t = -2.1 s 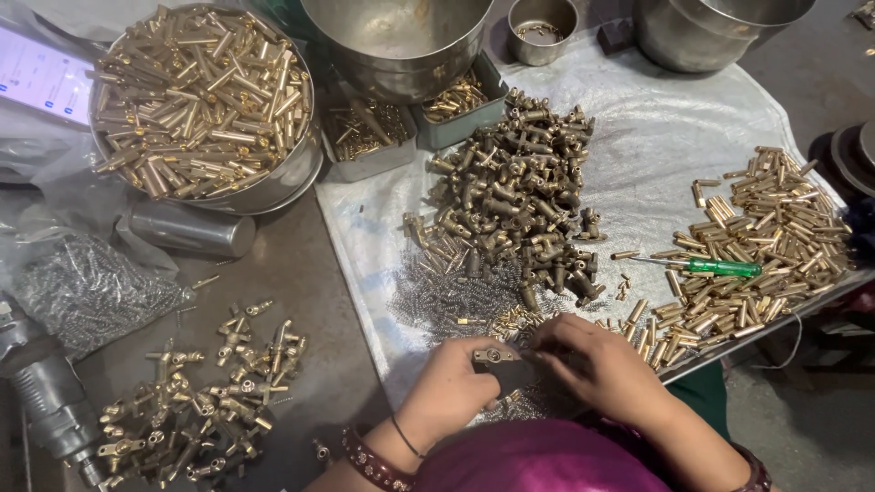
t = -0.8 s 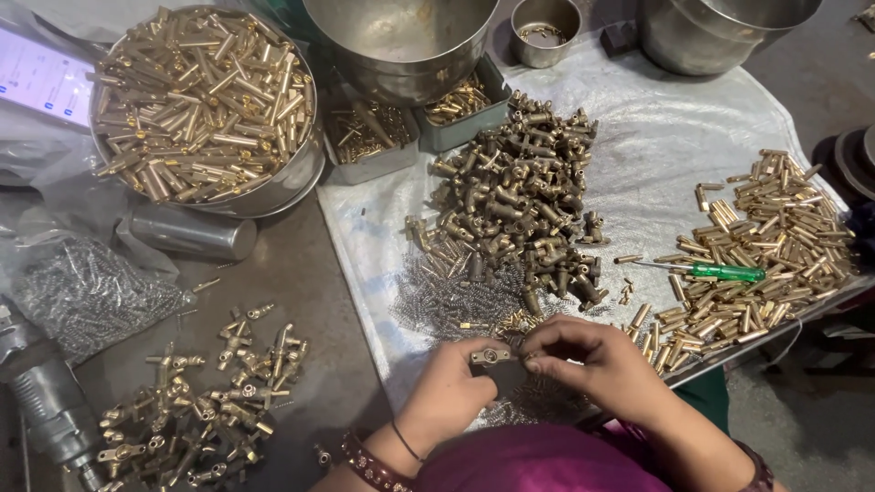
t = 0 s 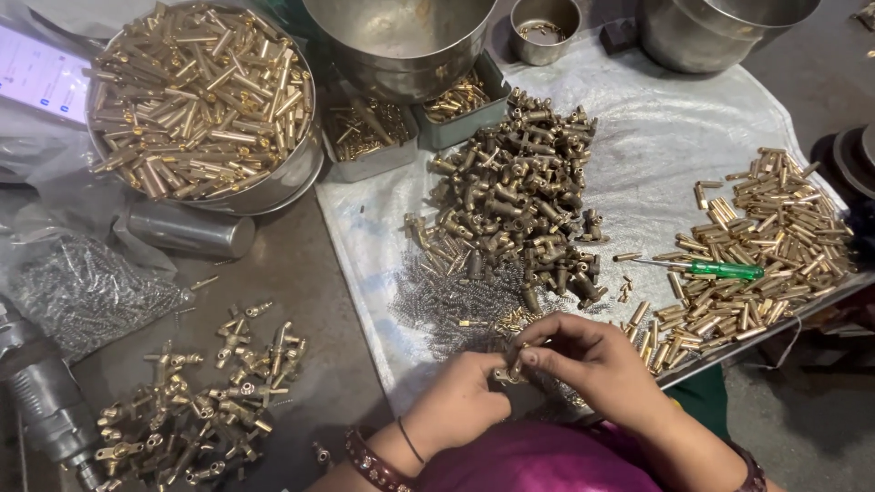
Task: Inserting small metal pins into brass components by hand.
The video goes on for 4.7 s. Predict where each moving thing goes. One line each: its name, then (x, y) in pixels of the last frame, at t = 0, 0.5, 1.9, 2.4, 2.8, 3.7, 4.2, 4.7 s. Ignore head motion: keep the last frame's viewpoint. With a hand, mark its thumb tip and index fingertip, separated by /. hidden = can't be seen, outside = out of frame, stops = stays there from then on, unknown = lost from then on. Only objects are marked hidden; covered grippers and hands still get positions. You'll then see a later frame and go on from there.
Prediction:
brass valve body with flat flange: (507, 374) (493, 411) (472, 366) stops
left hand: (510, 402)/(524, 393) (518, 383)/(531, 388) (480, 325)/(496, 358) stops
right hand: (531, 355)/(521, 345) (530, 384)/(520, 360) (574, 351)/(582, 330) (563, 344)/(560, 325) (559, 352)/(553, 336) (520, 372)/(521, 358) stops

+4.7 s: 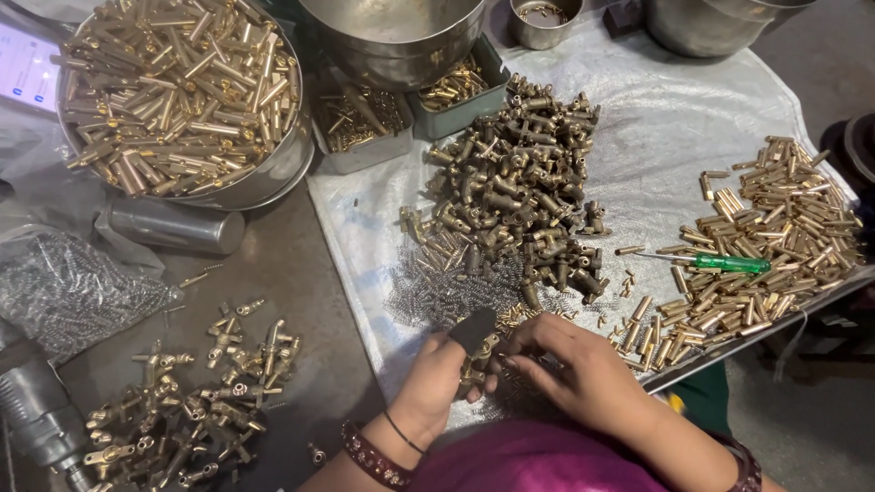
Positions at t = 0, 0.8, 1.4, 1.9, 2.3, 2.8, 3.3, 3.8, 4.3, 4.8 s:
brass valve body with flat flange: (477, 365) (477, 374) (482, 386) (434, 348) hidden hidden hidden hidden hidden hidden
brass valve body with flat flange: (588, 283) (588, 283) (588, 283) (588, 283) (588, 283) (588, 283) (597, 278) (489, 344) (514, 364) (434, 337)
heap of assembled brass valves: (193, 402) (193, 402) (193, 402) (193, 402) (199, 403) (184, 400) (177, 385) stops
left hand: (478, 324)/(496, 348) (484, 330)/(499, 347) (493, 343)/(509, 353) (427, 327)/(447, 335) (239, 392)/(211, 354) (280, 390)/(246, 326) (372, 363)/(388, 306) (495, 363)/(507, 352) (504, 395)/(522, 382) (444, 369)/(458, 334)
right hand: (518, 366)/(519, 352) (517, 370)/(520, 351) (512, 378)/(520, 361) (530, 368)/(538, 353) (525, 371)/(533, 358) (529, 374)/(535, 358) (587, 284)/(601, 265) (666, 290)/(668, 264) (610, 311)/(609, 295) (830, 173)/(820, 167)

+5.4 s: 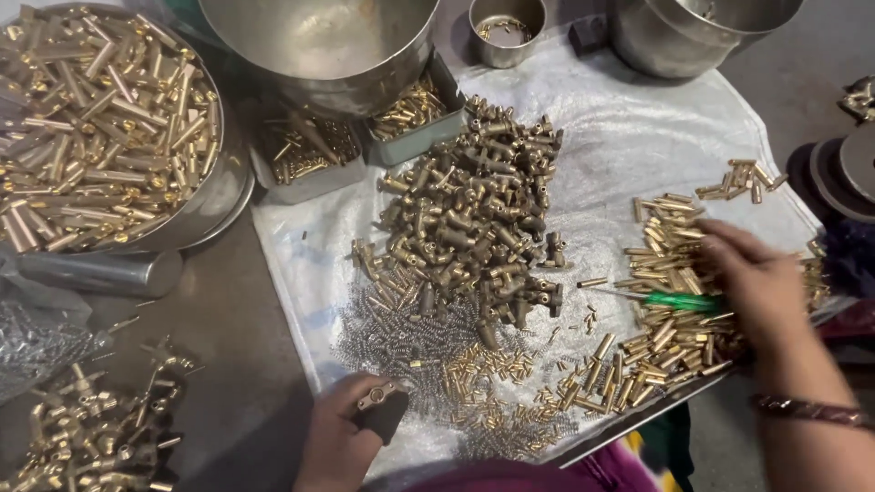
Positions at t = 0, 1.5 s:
heap of brass tubes: (697, 284) (624, 295)
right hand: (710, 241)/(705, 225) (694, 271)/(718, 264)

